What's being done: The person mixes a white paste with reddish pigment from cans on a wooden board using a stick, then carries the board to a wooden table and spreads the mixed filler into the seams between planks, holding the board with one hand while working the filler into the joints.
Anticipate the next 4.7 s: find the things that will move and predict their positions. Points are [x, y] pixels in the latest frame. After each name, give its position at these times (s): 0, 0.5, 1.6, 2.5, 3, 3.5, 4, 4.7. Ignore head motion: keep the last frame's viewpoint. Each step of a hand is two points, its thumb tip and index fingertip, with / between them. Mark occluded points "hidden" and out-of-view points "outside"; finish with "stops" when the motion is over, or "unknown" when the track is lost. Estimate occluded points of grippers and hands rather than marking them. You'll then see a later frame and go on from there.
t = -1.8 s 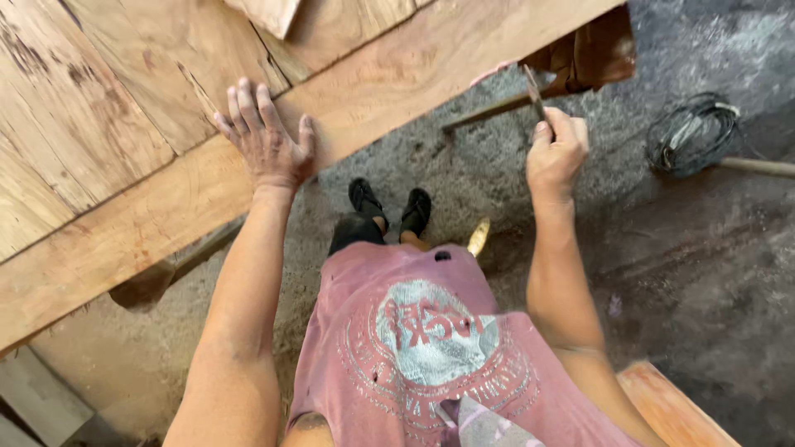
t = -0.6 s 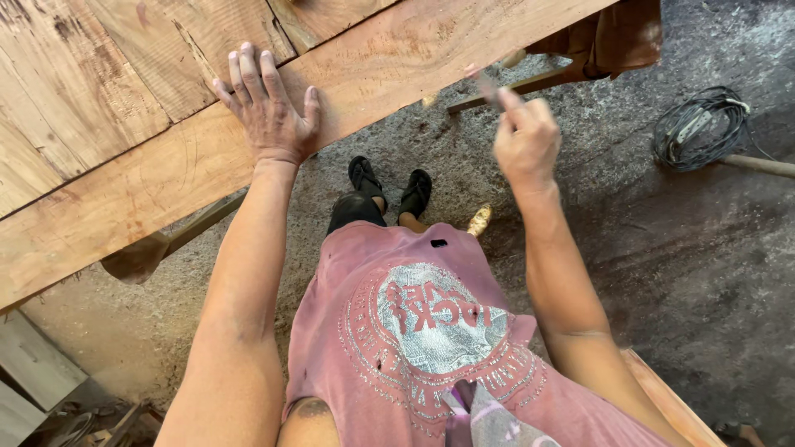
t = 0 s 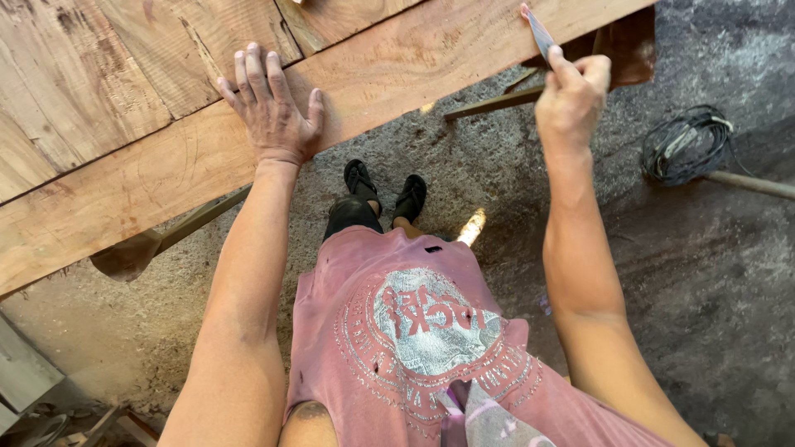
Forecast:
small putty knife: [543, 40] [540, 33] [533, 40] [499, 18] outside outside outside [671, 39]
left hand: [320, 88]/[272, 43] [318, 91]/[270, 45] [321, 90]/[271, 44] [332, 77]/[280, 30] [314, 75]/[277, 48] [299, 18]/[291, 7] [276, 12]/[279, 5] [429, 18]/outside
right hand: [550, 72]/[554, 52] [553, 64]/[553, 40] [550, 55]/[543, 52] [515, 40]/[508, 22] outside outside outside [679, 64]/[671, 66]

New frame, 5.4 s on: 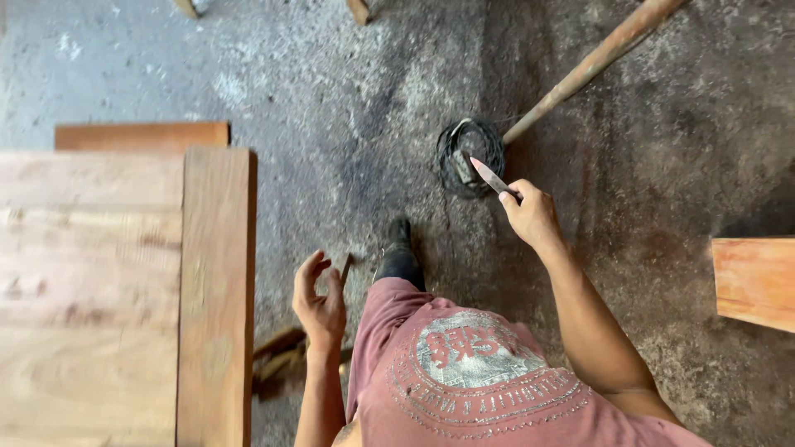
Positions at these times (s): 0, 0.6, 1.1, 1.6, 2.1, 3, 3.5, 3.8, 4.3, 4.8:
small putty knife: [497, 184] outside outside outside outside outside outside outside outside outside
left hand: [332, 273]/[321, 257] outside outside outside outside outside outside outside outside outside
right hand: [505, 189]/[511, 186] outside outside outside outside outside outside outside outside outside

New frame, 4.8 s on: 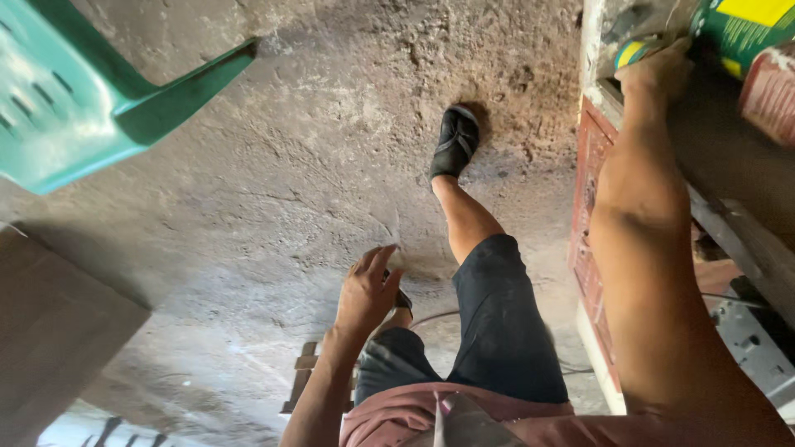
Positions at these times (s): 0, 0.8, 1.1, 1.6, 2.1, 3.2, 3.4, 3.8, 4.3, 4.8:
small putty knife: [432, 225] [236, 386] outside outside outside outside outside outside outside outside
small green and yellow pigment can: [637, 55] outside outside outside outside outside outside outside outside outside
round dark metal can lid: [486, 221] [260, 414] outside outside outside outside outside outside outside outside
left hand: [400, 271]/[392, 245] outside outside outside outside outside outside outside outside outside
right hand: [614, 45]/[704, 0] [290, 399]/[255, 373] outside outside outside outside outside outside outside outside

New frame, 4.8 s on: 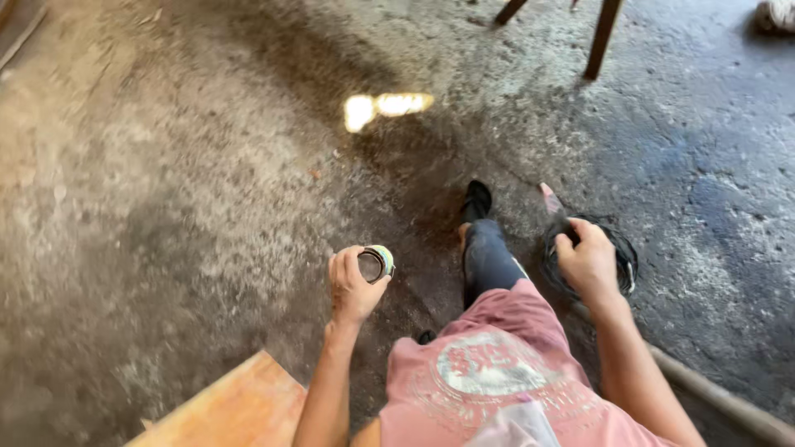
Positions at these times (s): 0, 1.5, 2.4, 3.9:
small putty knife: [559, 215] outside outside outside
small green and yellow pigment can: [375, 263] outside outside outside
round dark metal can lid: [369, 264] outside outside outside
left hand: [386, 277]/[362, 249] outside outside outside
right hand: [562, 229]/[570, 213] outside outside outside

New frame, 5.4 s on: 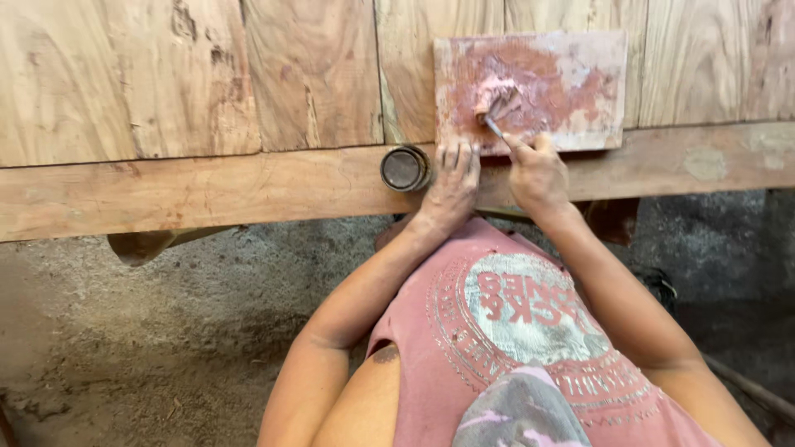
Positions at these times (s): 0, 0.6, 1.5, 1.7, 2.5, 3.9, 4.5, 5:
small putty knife: [496, 128] [509, 127] [509, 147] [529, 112] [488, 119] [488, 121] [528, 106] [500, 140]
right hand: [520, 135]/[512, 127] [527, 129]/[506, 117] [529, 149]/[527, 132] [543, 133]/[536, 118] [524, 124]/[513, 122] [518, 119]/[510, 118] [534, 124]/[521, 107] [514, 145]/[505, 130]

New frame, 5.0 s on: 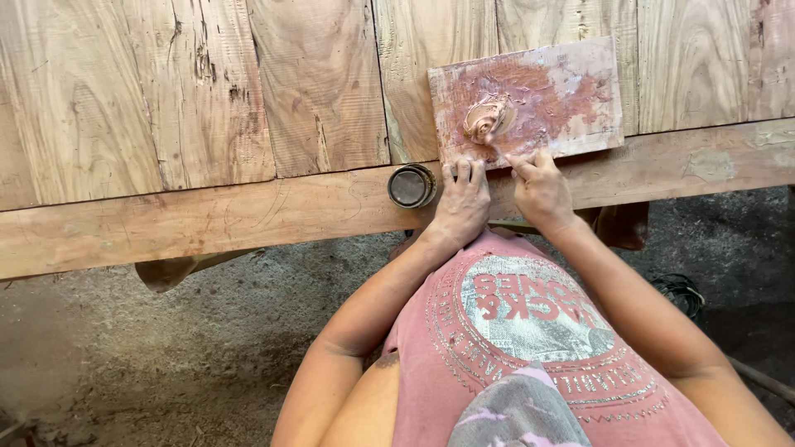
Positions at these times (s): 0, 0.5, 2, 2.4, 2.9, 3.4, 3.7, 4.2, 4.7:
small putty knife: [502, 153] [513, 125] [510, 145] [517, 124] [491, 168] [516, 136] [525, 152] [531, 137] [558, 145]
left hand: [482, 196]/[475, 169] [479, 197]/[474, 169] [481, 205]/[473, 176] [482, 202]/[475, 173] [432, 214]/[380, 165] [429, 210]/[393, 169] [431, 216]/[397, 167] [437, 216]/[401, 166] [431, 217]/[400, 163]
right hand: [517, 157]/[506, 142] [530, 141]/[522, 129] [528, 150]/[511, 146] [530, 141]/[520, 136] [515, 182]/[503, 165] [528, 168]/[519, 154] [540, 167]/[528, 151] [542, 165]/[535, 150] [568, 158]/[563, 139]

